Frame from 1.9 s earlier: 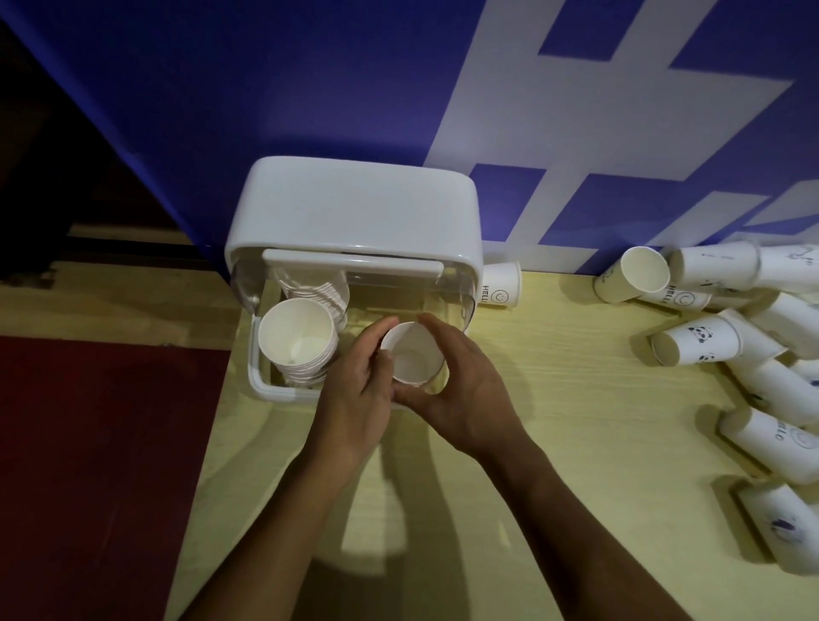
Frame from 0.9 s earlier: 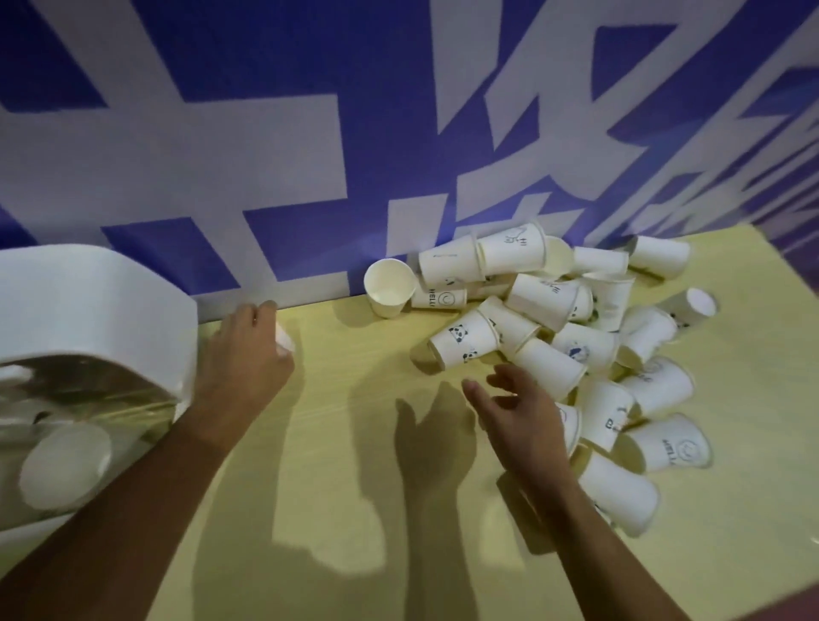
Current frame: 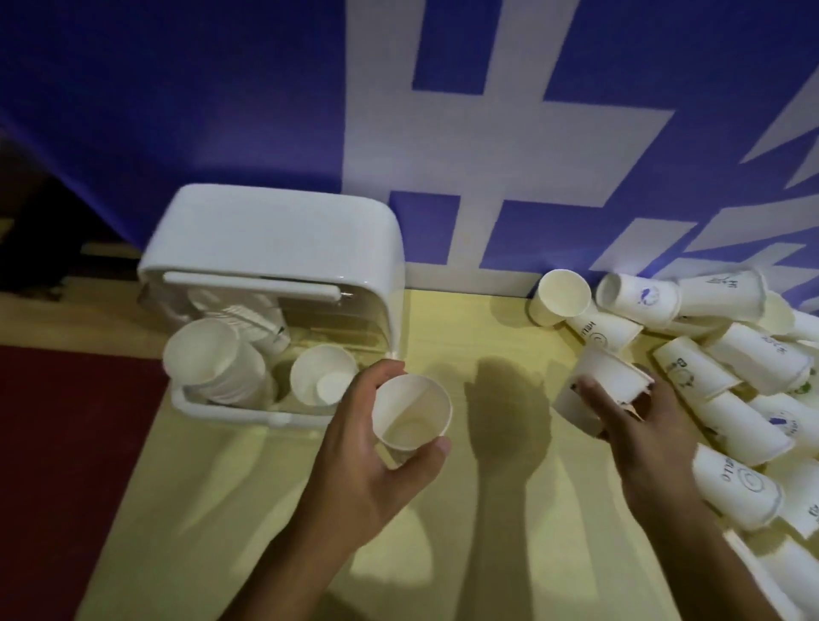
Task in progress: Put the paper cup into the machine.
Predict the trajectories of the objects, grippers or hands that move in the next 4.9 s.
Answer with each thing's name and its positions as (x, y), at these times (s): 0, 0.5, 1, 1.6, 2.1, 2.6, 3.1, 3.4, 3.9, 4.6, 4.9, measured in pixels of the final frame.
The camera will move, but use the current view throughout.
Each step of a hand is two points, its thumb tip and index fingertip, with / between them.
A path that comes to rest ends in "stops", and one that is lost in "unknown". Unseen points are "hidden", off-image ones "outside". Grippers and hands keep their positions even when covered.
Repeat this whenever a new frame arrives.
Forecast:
paper cup with hello smiley: (412, 415) (238, 443) (223, 423) (262, 364) (313, 360) (318, 371) (326, 374) (326, 374) hidden hidden hidden
paper cup with panda print: (601, 388) (361, 371) (322, 364) hidden hidden hidden hidden hidden hidden hidden hidden
paper cup with deer print: (559, 297) (559, 297) (559, 297) (559, 297) (559, 297) (559, 297) (559, 297) (559, 297) (550, 300) (433, 403) (339, 430)
paper cup with hello smiley: (604, 329) (604, 329) (604, 329) (604, 329) (604, 329) (604, 329) (604, 329) (604, 329) (604, 329) (579, 355) (470, 392)
left hand: (444, 445)/(404, 370) (265, 476)/(245, 396) (243, 448)/(226, 379) (287, 389)/(263, 316) (337, 382)/(321, 326) (340, 392)/(322, 332) (357, 430)/(317, 359) (575, 386)/(537, 316) (588, 318)/(545, 286) (447, 398)/(412, 359) (314, 424)/(322, 378)
right hand: (578, 374)/(625, 362) (325, 411)/(371, 345) (291, 399)/(329, 342) (291, 421)/(324, 330) (320, 395)/(317, 334) (315, 404)/(332, 344) (367, 431)/(399, 370) (573, 463)/(595, 424) (663, 414)/(683, 387) (567, 365)/(601, 346) (506, 377)/(504, 327)

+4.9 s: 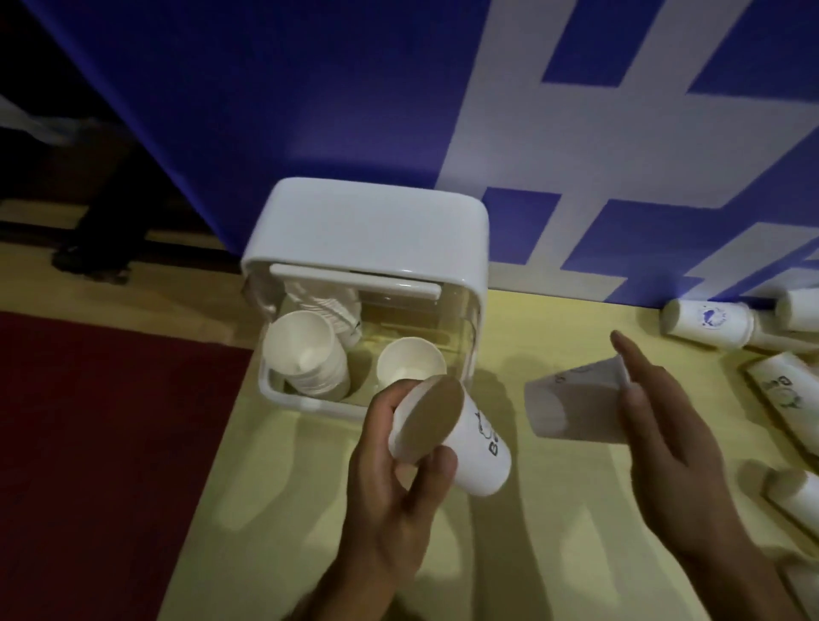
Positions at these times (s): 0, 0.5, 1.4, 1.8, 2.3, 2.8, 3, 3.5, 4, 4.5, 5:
paper cup with deer print: (450, 433) (310, 435) (333, 383) (414, 357) (414, 363) stops
paper cup with hello smiley: (578, 402) (420, 363) (415, 369) hidden hidden hidden hidden hidden hidden hidden hidden
paper cup with blue logo: (708, 321) (708, 321) (708, 321) (708, 321) (708, 321) (708, 321) (708, 321) (727, 336) (706, 352) (635, 369) (545, 405)
paper cup with H2O print: (800, 310) (800, 310) (800, 310) (800, 310) (800, 310) (800, 310) (800, 310) (800, 310) (815, 306) (793, 312) (743, 310)
left hand: (445, 428)/(425, 378) (332, 476)/(294, 386) (359, 428)/(317, 330) (439, 397)/(402, 311) (434, 392)/(403, 324) (513, 437)/(486, 366) (733, 401)/(705, 336) (724, 355)/(733, 318) (766, 354)/(688, 315) (675, 371)/(617, 325) (579, 437)/(541, 368)
right hand: (631, 391)/(615, 336) (388, 389)/(437, 324) (390, 409)/(437, 322) (409, 397)/(430, 324) (403, 399)/(419, 345) (539, 420)/(570, 377) (685, 433)/(712, 404) outside (817, 326)/outside (805, 315)/outside (731, 311)/(771, 305)

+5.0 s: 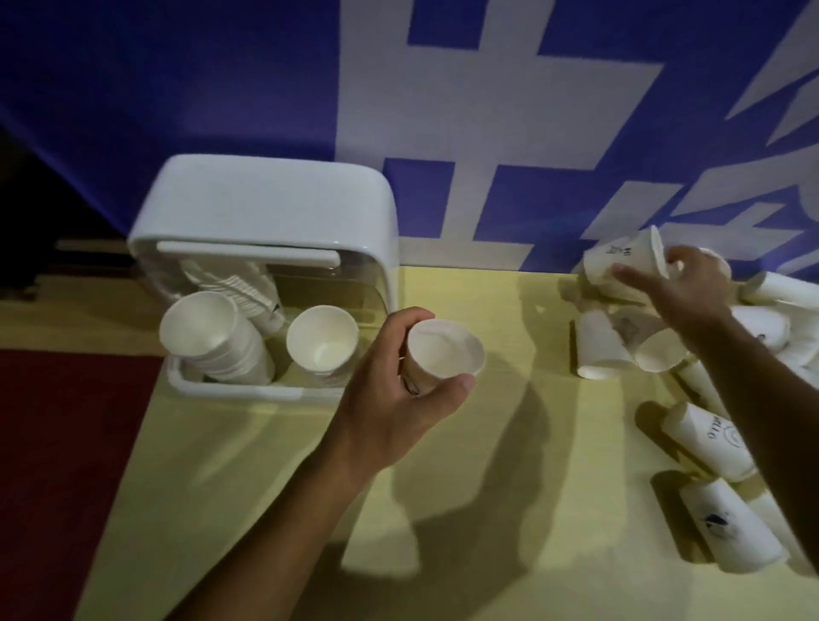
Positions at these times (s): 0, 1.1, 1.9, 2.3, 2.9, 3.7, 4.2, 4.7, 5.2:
paper cup with blue logo: (442, 355) (246, 321) (314, 338) hidden hidden hidden hidden hidden hidden
paper cup with H2O print: (627, 262) (364, 347) (379, 322) (305, 304) (321, 324) (328, 331) (333, 289) stops
left hand: (471, 380)/(439, 322) (269, 353)/(229, 272) (313, 348)/(295, 299) (256, 310)/(297, 290) (287, 327)/(312, 305) (294, 334)/(313, 358) (294, 277)/(325, 291) (301, 318)/(305, 302) (555, 378)/(600, 328)
right hand: (614, 263)/(651, 258) (336, 392)/(391, 306) (346, 364)/(403, 289) (285, 351)/(325, 282) (296, 361)/(355, 282) (294, 364)/(344, 324) (307, 302)/(347, 286) (315, 340)/(358, 303) (660, 414)/(668, 402)

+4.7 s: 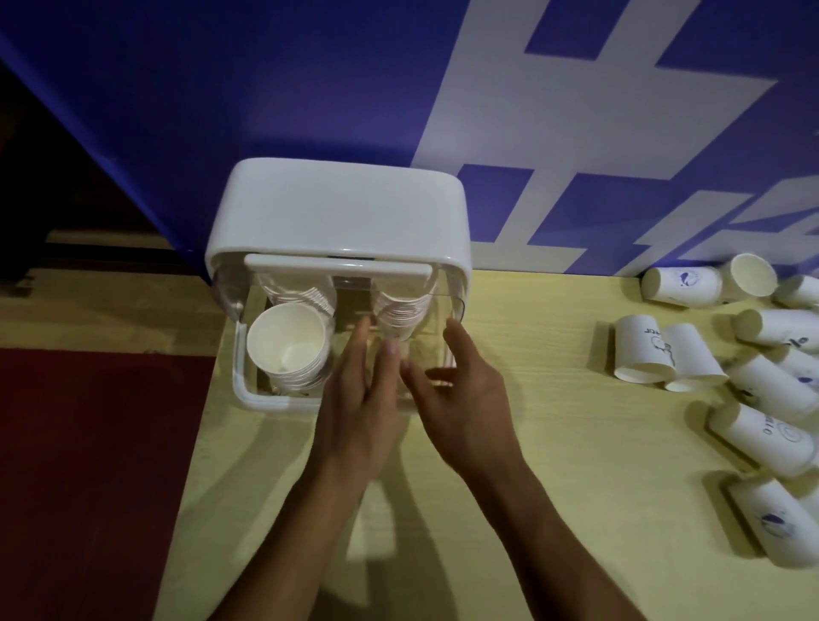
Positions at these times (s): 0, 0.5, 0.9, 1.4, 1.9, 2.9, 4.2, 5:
paper cup with deer print: (642, 348) (642, 348) (642, 361) (608, 365) (422, 373) (404, 370) hidden hidden
paper cup with H2O print: (694, 356) (694, 356) (694, 356) (680, 349) (592, 372) (475, 355) (410, 368) (410, 368)
left hand: (392, 334)/(379, 313) (617, 385)/(662, 336) (626, 370)/(659, 344) (644, 382)/(604, 335) (458, 389)/(403, 339) (426, 397)/(399, 335) (405, 377)/(399, 343) (783, 464)/(812, 423)
right hand: (402, 355)/(434, 314) (736, 423)/(737, 410) (771, 409)/(788, 384) (677, 366)/(710, 349) (584, 397)/(612, 337) (447, 384)/(494, 315) (424, 396)/(454, 345) outside

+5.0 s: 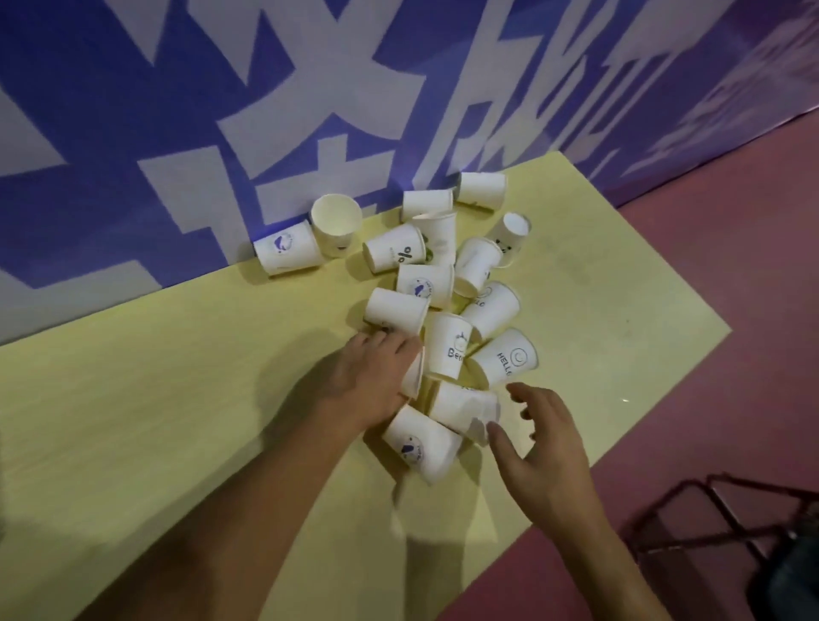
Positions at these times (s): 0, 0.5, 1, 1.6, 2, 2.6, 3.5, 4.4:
paper cup with hello smiley: (409, 371) (271, 408) outside outside outside outside outside outside
white paper cup: (463, 411) (469, 409) (275, 442) outside outside outside hidden hidden
left hand: (412, 386)/(422, 336) (299, 411)/(255, 370) outside outside outside outside outside outside
right hand: (488, 428)/(505, 390) (471, 451)/(492, 394) (292, 483)/(318, 379) outside outside outside outside outside

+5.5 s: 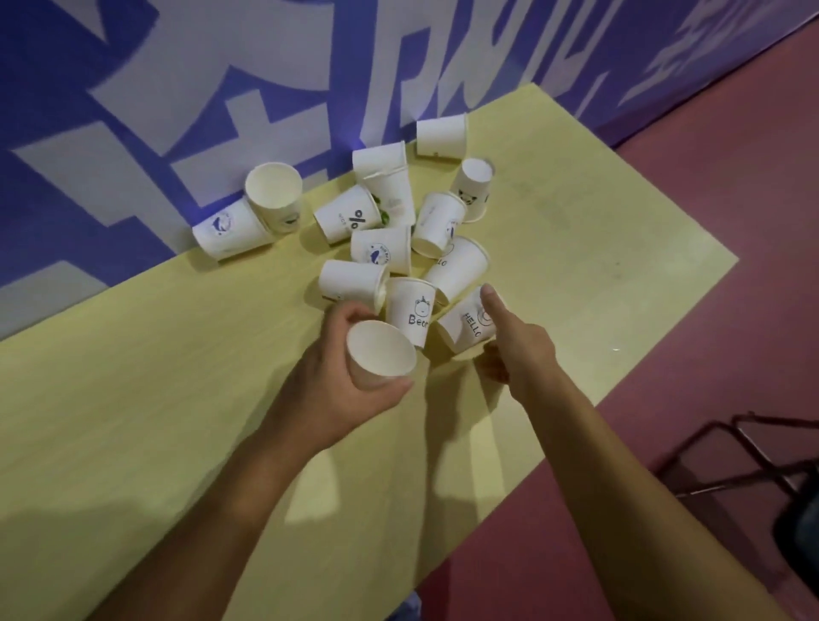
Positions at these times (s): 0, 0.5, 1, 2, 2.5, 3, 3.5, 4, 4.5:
paper cup with blue logo: (380, 353) (91, 451) outside outside outside outside outside outside hidden
paper cup with hello smiley: (468, 320) (439, 333) outside outside hidden hidden hidden hidden hidden
left hand: (412, 387)/(373, 323) (113, 461)/(70, 413) outside outside outside outside outside (73, 449)/(53, 385) (367, 317)/(376, 261)
right hand: (483, 287)/(486, 339) (425, 299)/(469, 310) outside outside outside outside outside (179, 446)/(195, 381) (413, 313)/(444, 294)

